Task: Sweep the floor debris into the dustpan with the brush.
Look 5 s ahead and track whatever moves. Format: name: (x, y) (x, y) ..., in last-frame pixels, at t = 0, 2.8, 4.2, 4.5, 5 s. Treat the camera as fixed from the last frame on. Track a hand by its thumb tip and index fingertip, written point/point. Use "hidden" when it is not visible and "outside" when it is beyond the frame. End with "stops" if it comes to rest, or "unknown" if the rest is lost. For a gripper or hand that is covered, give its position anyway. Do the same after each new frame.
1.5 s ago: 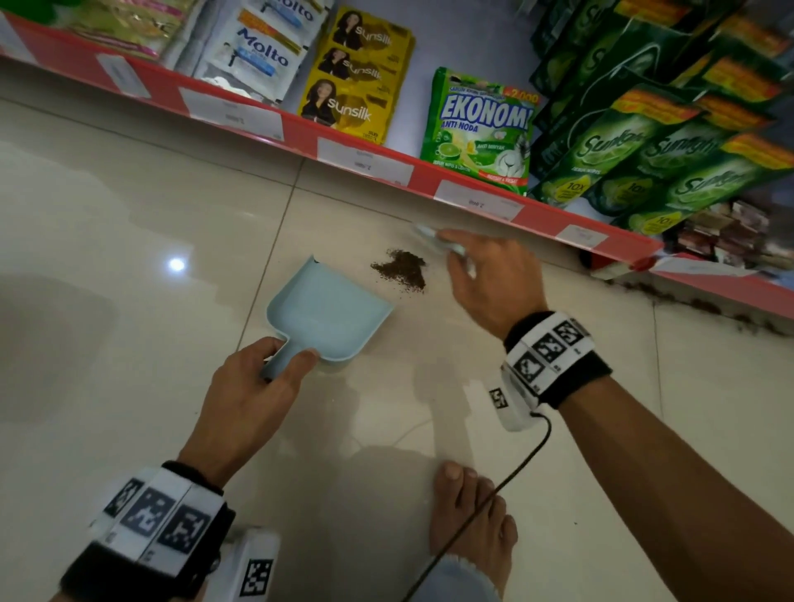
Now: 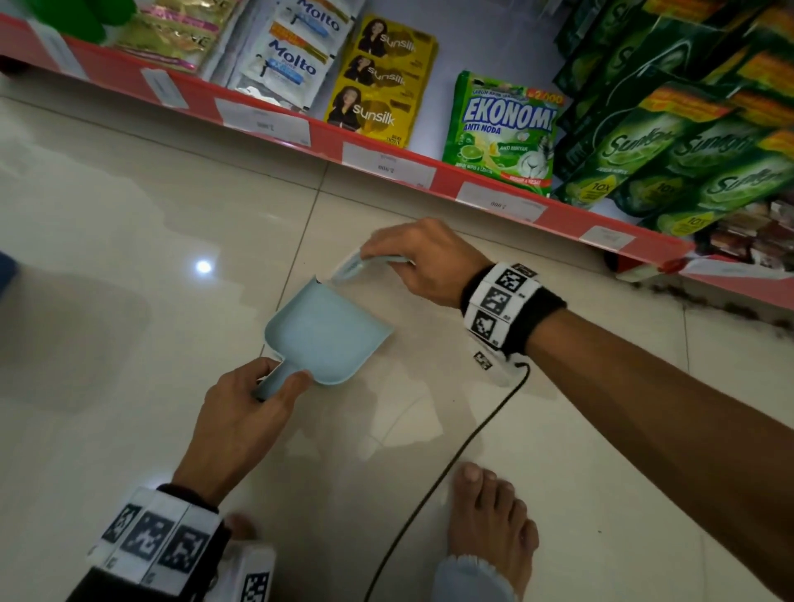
light blue dustpan: (324, 335) (371, 314) (403, 309) (403, 312) (399, 315)
small light blue hand brush: (355, 264) (448, 278) (436, 274) (442, 260) (428, 270)
pile of brown debris: hidden hidden (426, 298) (411, 305) (405, 313)
left hand: (311, 370)/(288, 404) (345, 336)/(321, 360) (396, 336)/(367, 361) (395, 339)/(366, 362) (391, 344)/(362, 367)
right hand: (399, 262)/(365, 258) (480, 285)/(456, 278) (447, 258)/(447, 271) (457, 260)/(459, 267) (435, 271)/(440, 281)

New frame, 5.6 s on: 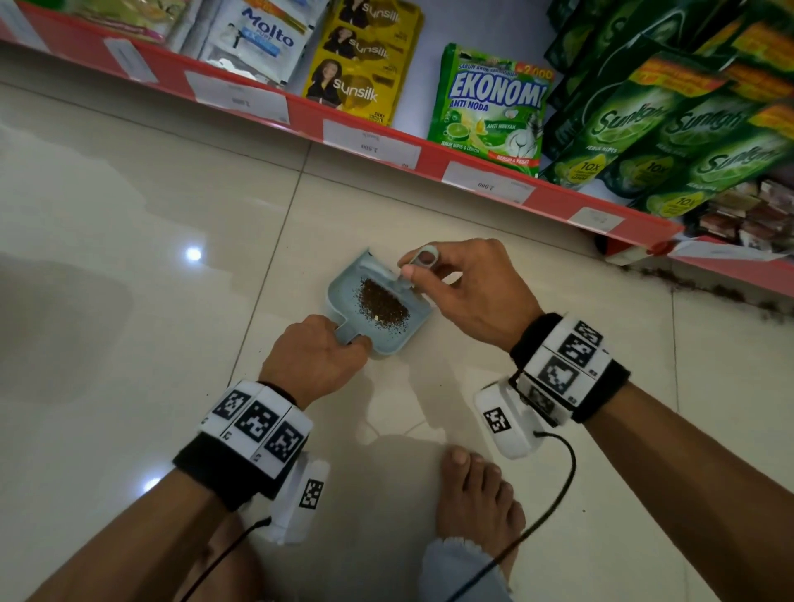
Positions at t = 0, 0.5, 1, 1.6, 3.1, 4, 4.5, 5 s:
light blue dustpan: (376, 305) (351, 325) (344, 338) (372, 327) (354, 333) (333, 338) (329, 336) (274, 338)
small light blue hand brush: (392, 274) (394, 216) (421, 282) (404, 287) (389, 297) (349, 304) (348, 290) (277, 246)
pile of brown debris: (382, 304) (356, 323) (349, 335) (374, 325) (356, 333) (337, 337) (333, 333) (279, 335)
left hand: (369, 333)/(336, 354) (341, 358)/(306, 391) (334, 371)/(297, 404) (362, 354)/(328, 373) (345, 362)/(304, 388) (322, 365)/(282, 394) (319, 363)/(280, 395) (270, 366)/(233, 409)
right hand: (408, 263)/(405, 276) (408, 227)/(397, 217) (459, 285)/(439, 274) (434, 255)/(428, 259) (395, 266)/(396, 273) (366, 258)/(367, 266) (362, 246)/(362, 257) (305, 243)/(292, 239)

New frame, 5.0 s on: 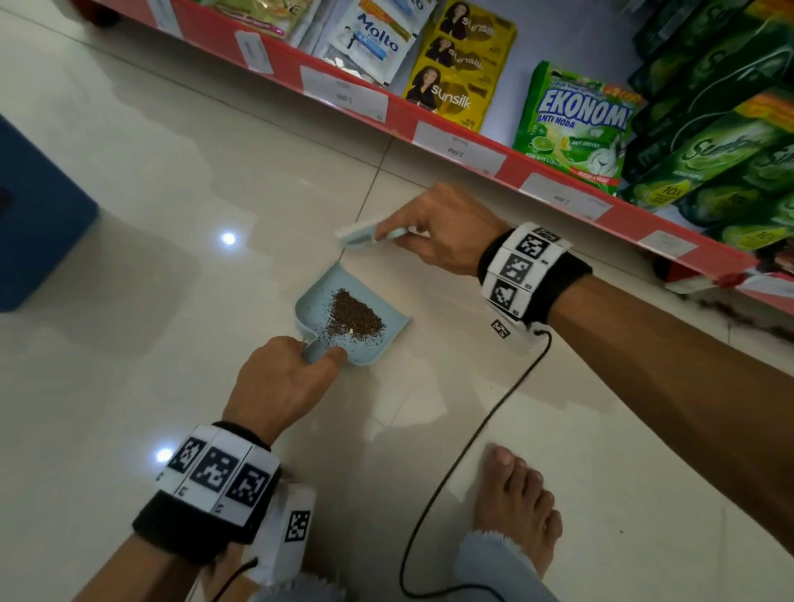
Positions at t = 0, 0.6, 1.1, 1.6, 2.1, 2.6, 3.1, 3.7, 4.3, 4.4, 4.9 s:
light blue dustpan: (349, 319) (350, 315) (393, 302) (596, 318) (699, 344) (719, 353) (758, 372) (723, 357) (746, 391) (742, 384) (723, 386)
small light blue hand brush: (363, 233) (372, 282) (421, 272) (732, 349) outside outside outside (765, 310) (787, 333) outside (771, 333)
pile of brown debris: (354, 317) (355, 312) (397, 300) (604, 318) (706, 345) (726, 355) (767, 375) (729, 356) (752, 389) (749, 382) (728, 384)
left hand: (341, 344)/(307, 379) (341, 339)/(306, 373) (380, 328)/(343, 354) (567, 337)/(522, 346) (665, 363)/(639, 374) (688, 371)/(667, 380) (732, 393)/(704, 401) (708, 383)/(686, 403) (728, 420)/(726, 449) (724, 413)/(716, 436) (704, 415)/(708, 449)
right hand: (391, 234)/(377, 229) (406, 235)/(401, 238) (468, 249)/(459, 249) outside outside outside outside (784, 342)/(774, 305) outside outside outside/(781, 331)

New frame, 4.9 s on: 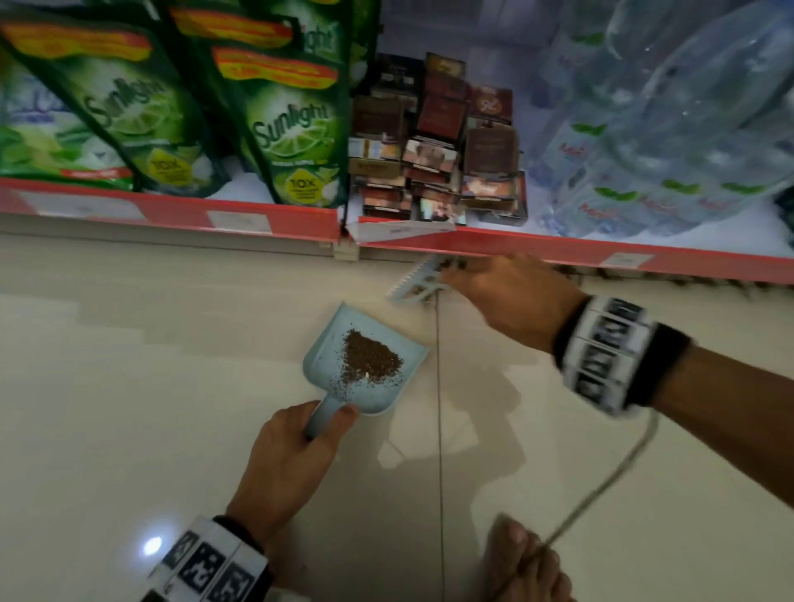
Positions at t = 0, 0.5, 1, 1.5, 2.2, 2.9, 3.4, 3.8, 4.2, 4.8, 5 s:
light blue dustpan: (362, 362) (368, 364) (379, 364) (399, 359) (400, 380) (392, 380) (389, 389) (386, 394) (367, 399) (391, 387) (418, 374)
small light blue hand brush: (421, 281) (434, 289) (443, 285) (454, 269) (455, 296) (492, 289) (445, 297) (404, 286) (475, 308) (503, 312) (517, 295)
pile of brown debris: (368, 357) (375, 361) (387, 360) (407, 356) (409, 375) (400, 372) (398, 381) (395, 387) (374, 390) (398, 381) (427, 368)
left hand: (350, 403)/(329, 451) (356, 407)/(336, 446) (366, 407)/(347, 446) (381, 397)/(347, 434) (386, 424)/(350, 457) (375, 419)/(342, 459) (376, 426)/(358, 469) (371, 433)/(352, 477) (349, 444)/(328, 484) (372, 426)/(346, 469) (399, 413)/(368, 447)
right hand: (476, 285)/(437, 273) (500, 296)/(454, 289) (516, 291)/(463, 278) (515, 283)/(484, 264) (511, 296)/(470, 289) (556, 291)/(521, 280) (510, 302)/(472, 290) (463, 279)/(426, 265) (536, 310)/(501, 299) (573, 316)/(537, 305) (592, 298)/(553, 279)

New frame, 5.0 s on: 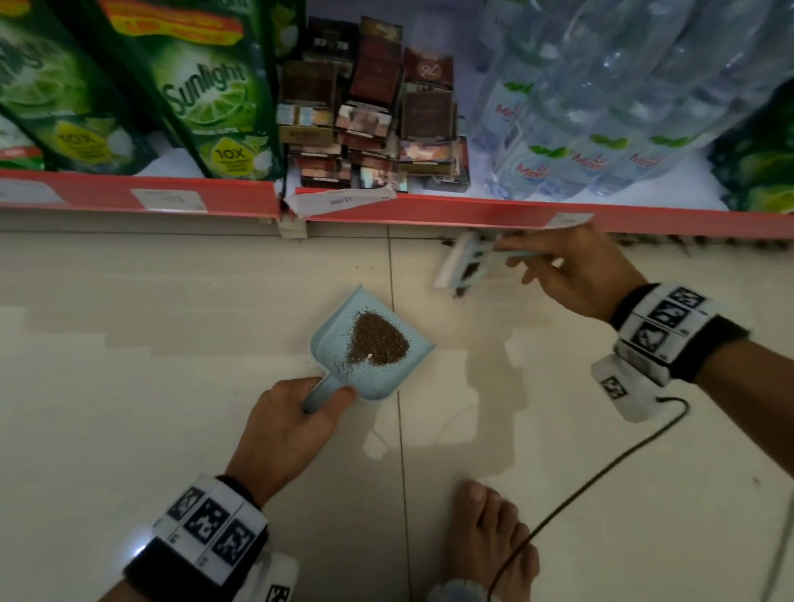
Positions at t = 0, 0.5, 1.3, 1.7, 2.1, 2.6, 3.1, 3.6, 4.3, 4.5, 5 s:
light blue dustpan: (368, 345) (398, 320) (432, 294) (441, 296) (462, 294) (433, 307) (425, 319) (381, 327) (355, 323) (368, 333) (403, 328)
small light blue hand brush: (465, 262) (497, 264) (523, 243) (579, 240) (542, 245) (507, 242) (502, 268) (416, 248) (364, 250) (475, 272) (459, 271)
pile of brown debris: (377, 339) (408, 314) (440, 291) (449, 292) (471, 291) (442, 301) (432, 315) (389, 319) (362, 317) (375, 327) (410, 321)
left hand: (352, 385)/(321, 421) (383, 357)/(353, 387) (414, 327)/(394, 359) (425, 326)/(396, 358) (445, 324)/(420, 356) (420, 339)/(402, 374) (411, 354)/(390, 393) (372, 360)/(346, 399) (346, 360)/(322, 399) (358, 370)/(336, 410) (393, 365)/(360, 400)
right hand: (536, 259)/(498, 243) (551, 276)/(525, 261) (554, 266)/(537, 243) (598, 261)/(582, 236) (579, 271)/(562, 256) (557, 258)/(531, 234) (547, 275)/(527, 264) (466, 262)/(436, 251) (427, 249)/(387, 245) (550, 283)/(500, 272) (510, 270)/(477, 264)

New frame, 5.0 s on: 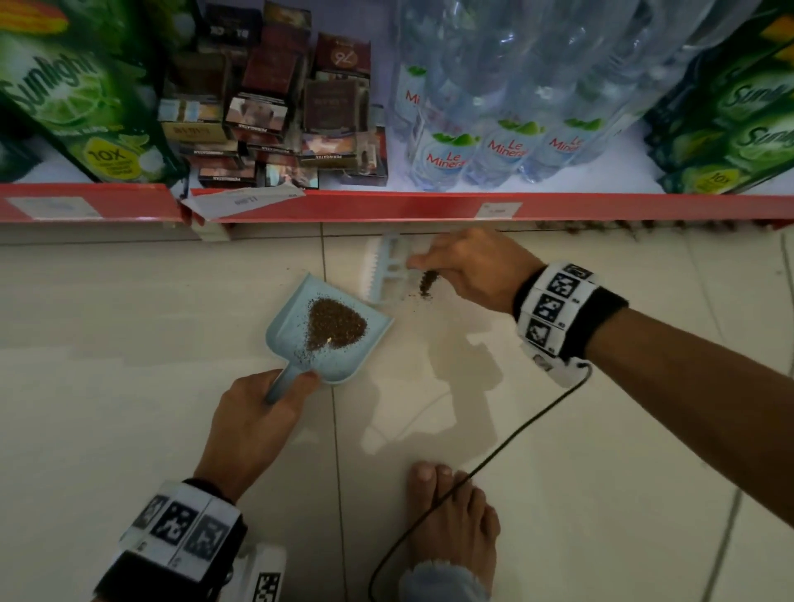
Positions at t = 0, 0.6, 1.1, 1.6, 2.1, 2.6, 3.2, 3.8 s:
light blue dustpan: (326, 331) (368, 329) (395, 326) (376, 321) (279, 329) (298, 328) (341, 322) (402, 308)
small light blue hand brush: (388, 268) (451, 258) (472, 236) (496, 249) (284, 235) (364, 248) (466, 255) (529, 277)
pile of brown debris: (334, 324) (377, 322) (404, 320) (383, 315) (286, 321) (305, 320) (348, 314) (411, 303)
left hand: (315, 371)/(281, 410) (352, 367)/(317, 403) (380, 362)/(351, 396) (361, 360)/(337, 396) (272, 375)/(244, 416) (291, 373)/(261, 414) (327, 364)/(301, 403) (387, 342)/(355, 374)
right hand: (440, 265)/(407, 260) (513, 267)/(471, 255) (526, 249)/(493, 227) (549, 266)/(523, 246) (330, 237)/(314, 234) (407, 257)/(376, 244) (505, 252)/(483, 246) (574, 280)/(549, 271)

